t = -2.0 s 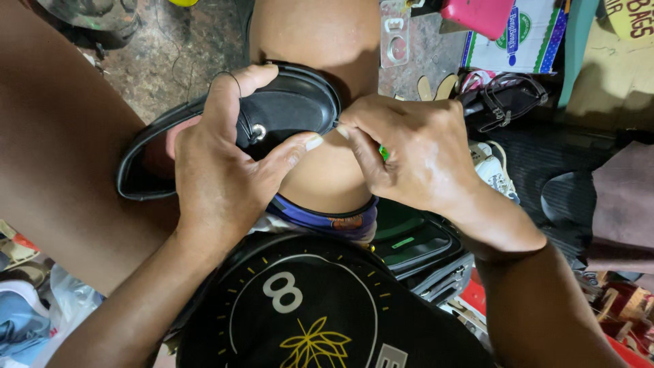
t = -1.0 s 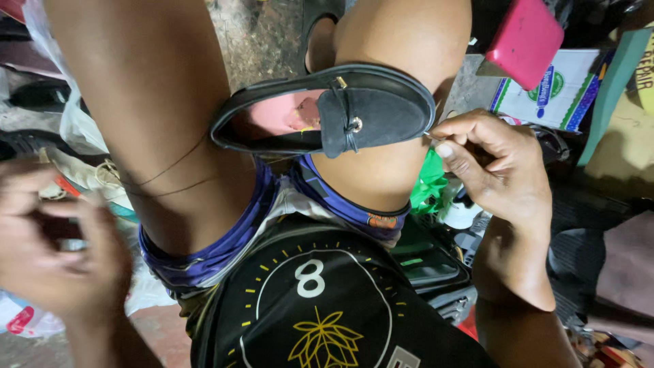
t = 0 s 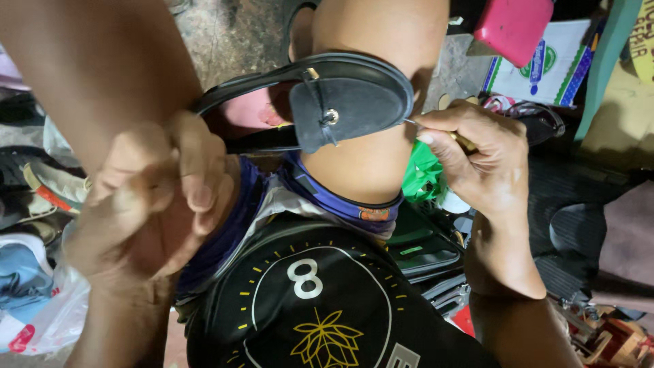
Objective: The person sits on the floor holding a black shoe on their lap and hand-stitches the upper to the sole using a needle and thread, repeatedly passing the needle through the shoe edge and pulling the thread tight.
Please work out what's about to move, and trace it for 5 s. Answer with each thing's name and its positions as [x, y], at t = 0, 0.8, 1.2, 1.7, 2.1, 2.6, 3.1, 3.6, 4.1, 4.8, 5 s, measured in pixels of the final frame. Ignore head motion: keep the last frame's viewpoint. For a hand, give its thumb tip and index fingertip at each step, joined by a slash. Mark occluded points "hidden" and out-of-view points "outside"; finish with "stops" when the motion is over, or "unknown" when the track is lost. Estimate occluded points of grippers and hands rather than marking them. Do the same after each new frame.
black loafer shoe: [301, 104] [295, 111] [293, 109] [296, 107] [293, 107] [284, 102] [287, 106] [299, 106] [301, 103] [297, 107] [305, 105]
brass-handled stitching awl: [450, 137] [443, 141] [447, 140] [415, 132] [408, 131] [389, 121] [384, 132] [405, 129] [403, 125] [423, 131] [449, 122]
black thread: [161, 161] [160, 160] [179, 186] hidden hidden hidden hidden hidden hidden [400, 124] [406, 127]
left hand: [114, 200]/[147, 190] [193, 204]/[186, 176] [90, 183]/[100, 190] [268, 123]/[269, 121] [290, 141]/[312, 139] [287, 142]/[293, 148] [284, 152]/[282, 156] [303, 143]/[295, 155] [299, 142]/[300, 152] [285, 142]/[304, 147] [269, 152]/[273, 126]
right hand: [420, 130]/[422, 120] [417, 136]/[415, 129] [425, 138]/[416, 129] [414, 138]/[417, 125] [420, 142]/[416, 127] [399, 125]/[405, 121] [383, 137]/[408, 134] [398, 133]/[420, 125] [398, 127]/[430, 113] [399, 142]/[447, 130] [432, 125]/[475, 128]

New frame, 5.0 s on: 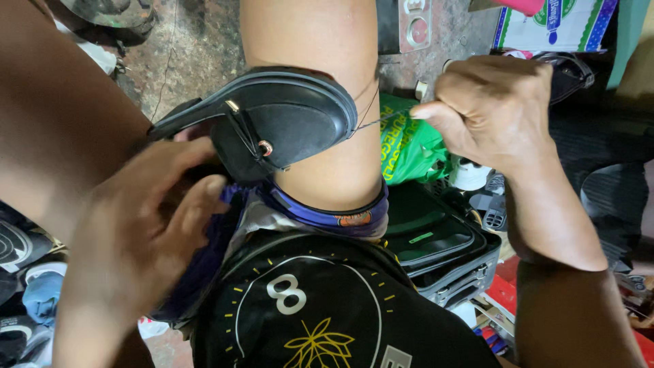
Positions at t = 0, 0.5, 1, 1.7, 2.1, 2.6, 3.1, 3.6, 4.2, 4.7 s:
black loafer shoe: [247, 123] [236, 133] [238, 131] [237, 131] [237, 129] [239, 133] [242, 132] [245, 129] [244, 123] [246, 132]
brass-handled stitching awl: [419, 108] [405, 134] [382, 161] [439, 125] [418, 128] [414, 121] [419, 124] [418, 126] [430, 128] [422, 132]
black thread: [373, 121] [374, 133] [363, 148] [372, 136] [363, 131] [384, 127] [395, 128] [397, 129] [390, 138] [364, 169]
left hand: [212, 181]/[214, 152] [336, 163]/[352, 131] [347, 150]/[355, 131] [343, 144]/[349, 132] [343, 144]/[357, 102] [369, 151]/[369, 109] [370, 125]/[361, 117] [373, 128]/[372, 119] [355, 162]/[390, 99] [382, 192]/[388, 93]
right hand: [399, 116]/[452, 110] [395, 142]/[438, 131] [388, 220]/[388, 190] [405, 151]/[395, 146] [379, 128]/[391, 138] [436, 108]/[419, 123] [443, 112]/[420, 126] [441, 115]/[419, 125] [388, 141]/[400, 132] [390, 110]/[398, 119]

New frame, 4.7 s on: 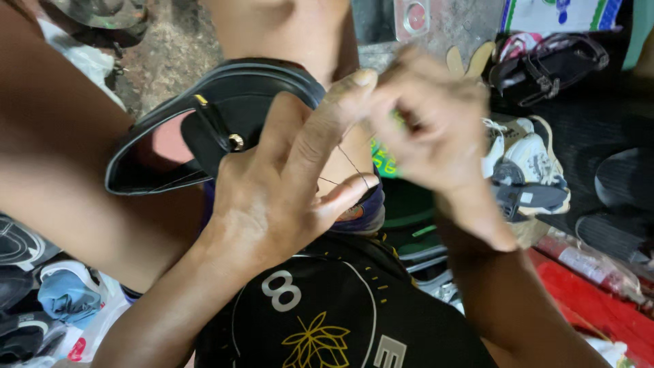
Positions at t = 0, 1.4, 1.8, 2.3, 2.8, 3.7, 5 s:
black loafer shoe: [215, 127] [225, 121] [223, 114] [216, 101] [197, 102] [211, 99] [202, 90]
brass-handled stitching awl: [409, 121] [421, 112] [361, 115] [363, 103] [344, 99] [378, 110] hidden
black thread: [347, 162] [351, 119] [356, 94] [86, 192] outside [12, 201] outside
left hand: [367, 184]/[358, 80] [172, 170]/[160, 158] [178, 180]/[145, 204] [9, 221]/outside [156, 149]/[133, 143] [144, 152]/[123, 198] [171, 132]/[147, 118]
right hand: [374, 99]/[383, 108] [425, 134]/[416, 67] [303, 138]/[340, 69] [308, 114]/[352, 59] [292, 116]/[327, 52] [334, 123]/[356, 106] outside/[349, 18]

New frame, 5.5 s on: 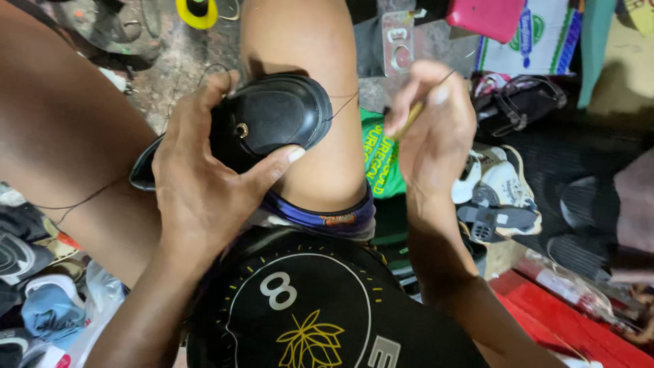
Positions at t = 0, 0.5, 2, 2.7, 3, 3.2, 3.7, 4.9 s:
black loafer shoe: [245, 125] [241, 121] [213, 127] [238, 130] [242, 126] [241, 128] [220, 128] [234, 131]
brass-handled stitching awl: [409, 120] [359, 131] [314, 136] [383, 132] [388, 123] [390, 131] [382, 131] [355, 143]
black thread: [87, 199] [80, 201] [50, 213] [119, 225] [84, 222] [80, 210] [76, 222] [61, 220]
left hand: [294, 154]/[224, 78] [286, 154]/[227, 88] [301, 144]/[232, 89] [51, 279]/[41, 281] [194, 211]/[168, 202] [175, 229]/[152, 229] [196, 149]/[195, 152] [243, 167]/[264, 154]
right hand: [435, 90]/[409, 78] [351, 132]/[336, 112] [331, 135]/[321, 129] [359, 135]/[357, 124] [362, 128]/[362, 116] [367, 133]/[367, 124] [354, 134]/[353, 126] [329, 147]/[348, 138]

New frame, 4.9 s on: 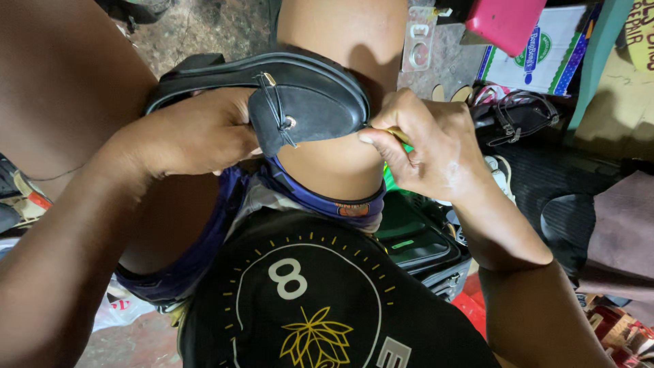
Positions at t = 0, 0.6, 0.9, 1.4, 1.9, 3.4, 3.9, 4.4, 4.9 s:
brass-handled stitching awl: [393, 133] [387, 122] [393, 117] [399, 118] [443, 117] hidden hidden hidden [401, 122]
black thread: [59, 176] [69, 171] [75, 173] [86, 170] [394, 120] [384, 153] [360, 153] [82, 174] [65, 151]
left hand: [268, 143]/[289, 132] [276, 139]/[297, 132] [279, 142]/[301, 133] [278, 139]/[303, 129] [251, 138]/[244, 111] [392, 175]/[423, 64] [395, 181]/[417, 63] [368, 171]/[412, 87] [213, 152]/[211, 140]
right hand: [364, 133]/[388, 126] [370, 128]/[395, 110] [369, 123]/[401, 105] [371, 129]/[428, 127] [444, 106]/[473, 130] [399, 114]/[405, 113] [597, 57]/[604, 51] [427, 125]/[410, 92] [356, 135]/[384, 82]

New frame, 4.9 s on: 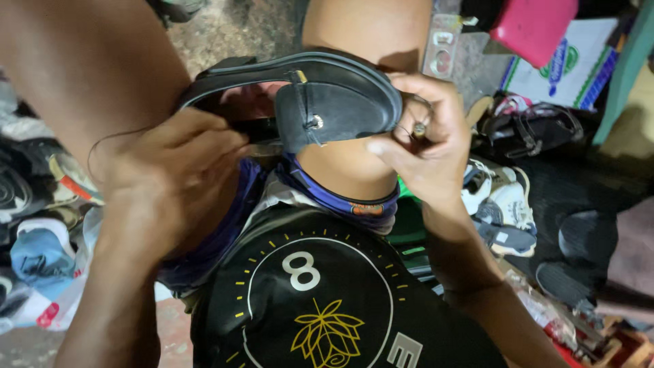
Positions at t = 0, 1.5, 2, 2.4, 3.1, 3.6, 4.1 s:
black loafer shoe: [291, 100] [286, 100] [293, 102] [289, 101] [304, 101] [292, 99] [278, 97]
brass-handled stitching awl: [419, 129] [414, 129] [414, 130] [413, 129] [424, 150] [424, 136] hidden
black thread: [107, 141] [104, 181] [102, 182] [101, 182] [124, 177] [135, 171] [112, 181]
left hand: [238, 149]/[237, 137] [264, 147]/[248, 125] [251, 150]/[237, 124] [253, 156]/[220, 159] [244, 138]/[235, 144] [281, 148]/[264, 142] [264, 143]/[246, 151]
right hand: [374, 139]/[405, 89] [365, 133]/[399, 86] [363, 136]/[398, 90] [362, 138]/[400, 81] [386, 154]/[399, 135] [400, 114]/[403, 128] [421, 88]/[416, 115]

